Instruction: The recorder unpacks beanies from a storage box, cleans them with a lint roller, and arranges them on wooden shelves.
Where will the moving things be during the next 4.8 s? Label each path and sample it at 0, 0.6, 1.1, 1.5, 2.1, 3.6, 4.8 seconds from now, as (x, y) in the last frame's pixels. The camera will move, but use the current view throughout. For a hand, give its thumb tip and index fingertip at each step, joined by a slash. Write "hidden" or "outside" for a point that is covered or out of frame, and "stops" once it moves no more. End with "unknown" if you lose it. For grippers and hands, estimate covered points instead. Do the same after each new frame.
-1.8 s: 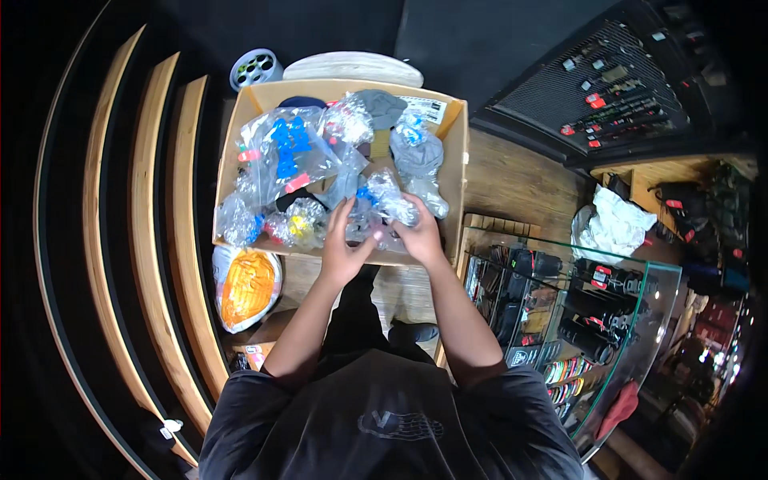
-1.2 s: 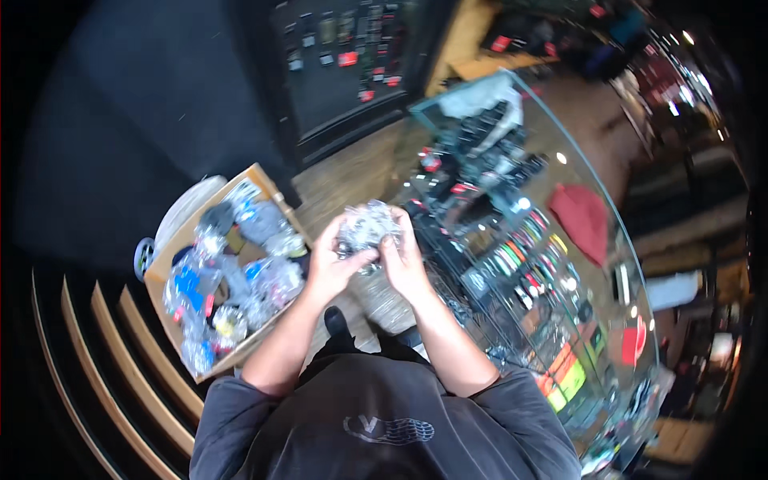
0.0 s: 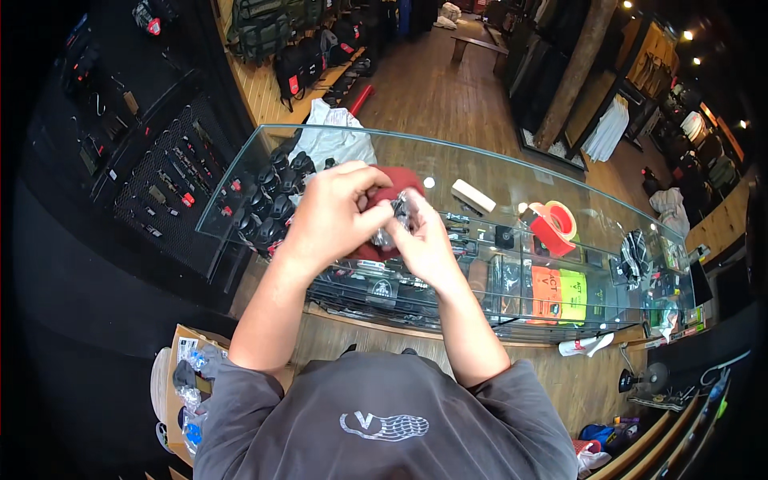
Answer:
maroon knit beanie: (390, 198) (350, 210) (347, 213) (357, 219) (356, 223) (356, 250) (353, 210)
crumpled clear plastic wad: (396, 220) (390, 215) (386, 212) (382, 209) hidden hidden (392, 187)
wooden cleaning brush: (473, 197) (473, 197) (473, 197) (473, 197) (473, 197) (347, 223) (360, 207)
left hand: (383, 203)/(384, 186) (347, 247)/(332, 158) (324, 211)/(330, 161) (332, 193)/(349, 187) (345, 197)/(356, 179) (354, 248)/(355, 207) (330, 189)/(349, 178)
right hand: (381, 219)/(385, 191) (356, 205)/(363, 179) (369, 227)/(376, 191) (369, 238)/(417, 174) (426, 181)/(432, 180) (371, 244)/(360, 218) (376, 238)/(370, 211)

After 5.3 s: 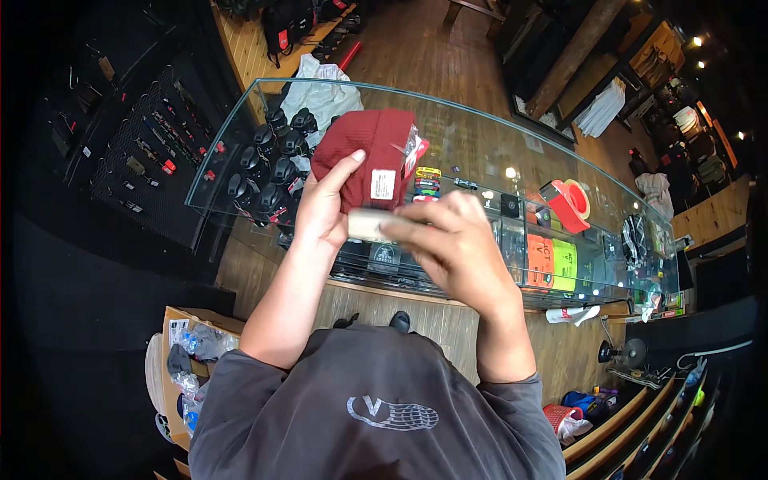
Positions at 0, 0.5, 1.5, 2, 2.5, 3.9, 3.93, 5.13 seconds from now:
maroon knit beanie: (364, 158) (356, 156) (378, 190) (381, 170) (367, 163) (352, 200) (353, 200) (343, 223)
crumpled clear plastic wad: (412, 142) (401, 127) (394, 156) (403, 138) (374, 130) (398, 217) (403, 215) hidden
wooden cleaning brush: (382, 226) (403, 204) (410, 214) (457, 216) (440, 226) (472, 181) stops
left hand: (359, 154)/(358, 137) (342, 153)/(349, 138) (327, 183)/(370, 161) (334, 166)/(362, 152) (320, 159)/(351, 141) (317, 204)/(338, 164) (319, 208)/(339, 164) (288, 217)/(300, 181)
right hand: (411, 248)/(393, 229) (433, 236)/(422, 212) (428, 239)/(436, 213) (450, 244)/(475, 216) (431, 254)/(459, 221) (471, 199)/(490, 173) (472, 198)/(490, 173) (376, 255)/(365, 191)

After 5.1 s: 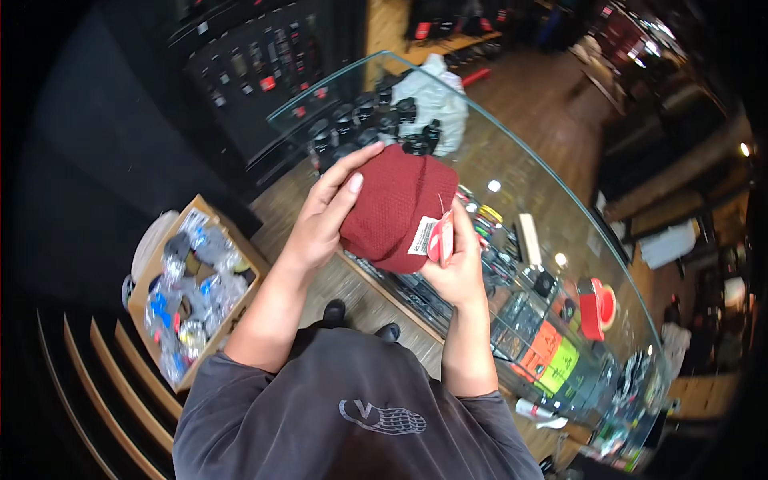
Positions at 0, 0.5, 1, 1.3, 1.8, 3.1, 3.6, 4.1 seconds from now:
maroon knit beanie: (397, 208) (314, 266) (211, 275) (177, 306) (179, 336) (163, 338) (147, 346) (151, 337)
crumpled clear plastic wad: hidden hidden hidden hidden hidden (149, 324) (158, 340) (158, 317)
left hand: (355, 173)/(381, 150) (258, 233)/(279, 215) (191, 292)/(168, 263) (168, 317)/(152, 294) (169, 343)/(177, 330) (153, 357)/(158, 334) (138, 362)/(138, 339) (146, 347)/(137, 326)
right hand: (409, 252)/(430, 193) (333, 277)/(336, 230) (232, 288)/(238, 241) (195, 304)/(187, 279) (173, 334)/(161, 289) (150, 322)/(138, 320) (162, 329)/(150, 338) (161, 319)/(148, 308)

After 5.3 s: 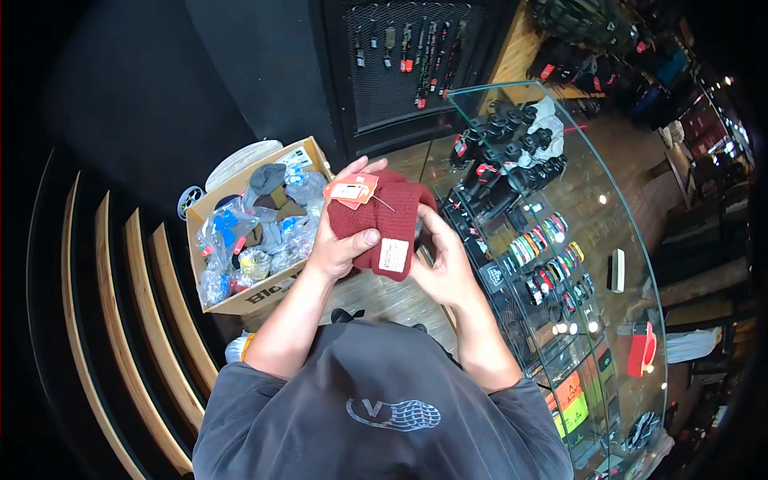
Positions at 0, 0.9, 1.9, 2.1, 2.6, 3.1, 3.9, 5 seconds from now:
maroon knit beanie: (379, 221) (506, 231) (530, 176) (547, 189) (583, 181) (570, 176) (566, 171) (565, 171)
left hand: (381, 238)/(367, 160) (520, 257)/(520, 166) (527, 176)/(563, 125) (559, 185)/(589, 148) (586, 198)/(619, 169) (560, 196)/(584, 151) (555, 182)/(572, 145) (570, 151)/(569, 145)
right hand: (395, 247)/(402, 204) (500, 254)/(510, 218) (529, 209)/(539, 195) (537, 218)/(550, 202) (597, 270)/(604, 256) (563, 190)/(590, 165) (561, 183)/(595, 157) (587, 181)/(591, 179)

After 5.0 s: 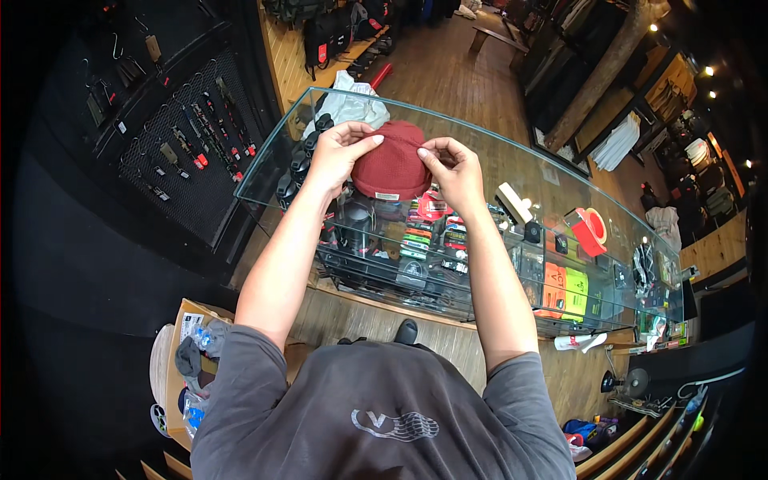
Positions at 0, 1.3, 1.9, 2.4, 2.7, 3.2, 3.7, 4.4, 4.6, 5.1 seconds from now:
maroon knit beanie: (391, 161) (391, 170) (392, 160) (381, 163) (381, 168) (381, 163) (320, 124) (163, 444) outside outside
wooden cleaning brush: (512, 203) (400, 133) (415, 107) (447, 140) (461, 158) stops
left hand: (381, 141)/(377, 132) (376, 145)/(370, 143) (373, 152)/(370, 148) (382, 199)/(340, 113) (382, 199)/(364, 122) (372, 203)/(354, 123) (322, 167)/(284, 120) (179, 460)/(134, 440) outside unknown
right hand: (419, 153)/(422, 146) (414, 142)/(417, 115) (416, 119)/(418, 102) (414, 186)/(425, 125) (389, 196)/(387, 141) (397, 196)/(411, 125) (354, 130)/(343, 99) (200, 435)/(121, 422) outside unknown

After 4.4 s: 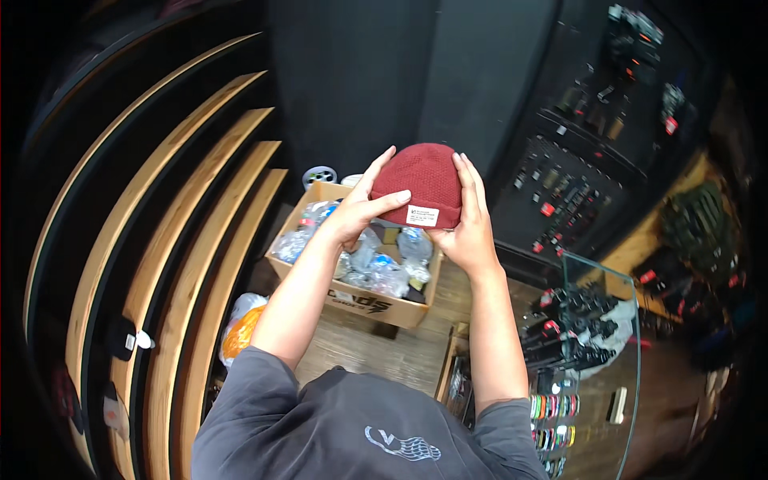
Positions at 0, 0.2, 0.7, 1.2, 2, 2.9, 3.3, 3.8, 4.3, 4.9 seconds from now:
maroon knit beanie: (419, 185) (331, 175) (206, 203) (160, 269) (147, 274) (146, 259) stops
grey beanie: (391, 215) (391, 215) (391, 215) (391, 215) (391, 215) (391, 215) (391, 215) (391, 215) (392, 216) (365, 204)
left hand: (408, 195)/(394, 151) (324, 185)/(322, 150) (214, 218)/(194, 192) (174, 284)/(146, 278) (153, 294)/(135, 289) (259, 259)/(245, 240) (335, 249)/(335, 229) (362, 249)/(366, 240) (366, 241)/(370, 232) (360, 222)/(359, 202)
right hand: (420, 223)/(455, 154) (354, 205)/(349, 142) (228, 228)/(214, 166) (181, 276)/(163, 248) (159, 271)/(149, 249) (276, 255)/(277, 233) (358, 251)/(364, 240) (389, 249)/(398, 245) (401, 227)/(403, 224) (375, 226)/(376, 209)

